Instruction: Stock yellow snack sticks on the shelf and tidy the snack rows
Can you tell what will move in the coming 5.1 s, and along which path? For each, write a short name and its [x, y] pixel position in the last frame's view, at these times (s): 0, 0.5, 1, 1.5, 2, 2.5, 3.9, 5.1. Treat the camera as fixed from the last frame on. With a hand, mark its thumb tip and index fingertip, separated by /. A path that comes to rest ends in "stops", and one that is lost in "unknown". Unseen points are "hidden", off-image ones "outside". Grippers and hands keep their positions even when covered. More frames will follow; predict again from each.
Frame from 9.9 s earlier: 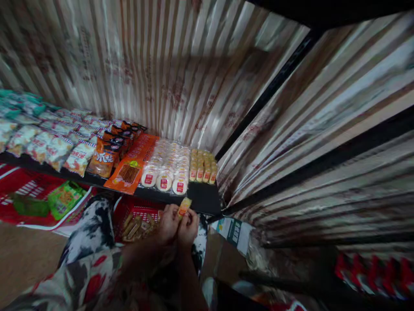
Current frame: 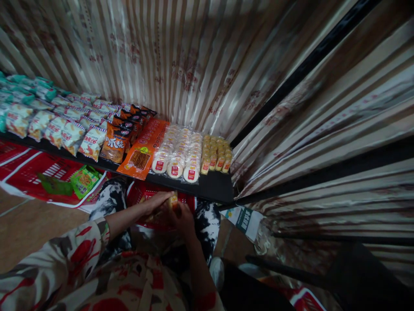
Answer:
yellow snack stick packet: [173, 200] [189, 198] [203, 192] [214, 185] [216, 180] [217, 175] [214, 167] [214, 169]
left hand: [176, 193]/[175, 201] [186, 198]/[184, 198] [200, 198]/[203, 194] [211, 194]/[216, 189] [215, 188]/[220, 186] [216, 182]/[220, 180] [212, 177]/[217, 175] [206, 198]/[211, 194]
right hand: [171, 209]/[174, 203] [186, 206]/[192, 197] [200, 198]/[205, 192] [212, 191]/[217, 185] [215, 186]/[219, 181] [216, 180]/[219, 176] [214, 174]/[215, 172] [204, 191]/[202, 186]

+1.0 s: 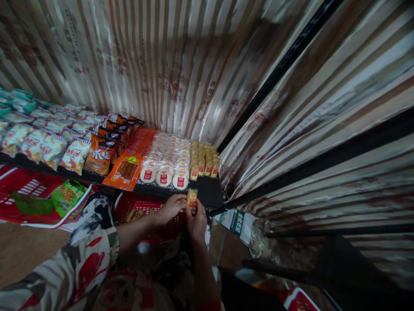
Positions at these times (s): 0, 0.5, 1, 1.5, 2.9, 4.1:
yellow snack stick packet: [192, 199] [203, 190] [205, 185] [206, 180] [203, 173] [202, 174]
left hand: [188, 205]/[191, 200] [200, 200]/[204, 194] [203, 194]/[209, 191] [204, 187]/[208, 185] [201, 182]/[205, 180] [195, 204]/[200, 200]
right hand: [189, 205]/[194, 198] [200, 197]/[205, 190] [203, 192]/[207, 186] [204, 185]/[208, 181] [203, 179]/[203, 177] [193, 198]/[191, 192]

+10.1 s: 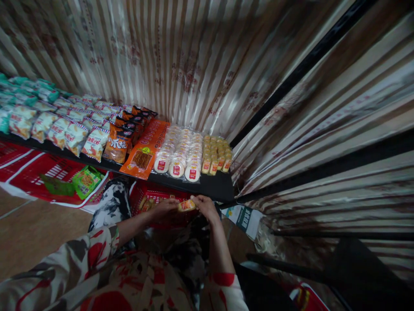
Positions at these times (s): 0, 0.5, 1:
yellow snack stick packet: [186, 206] [195, 205] [206, 195]
left hand: [181, 208]/[180, 207] [194, 210]/[193, 211] [208, 199]/[205, 199]
right hand: [192, 196]/[193, 204] [196, 192]/[198, 197] [211, 190]/[213, 186]

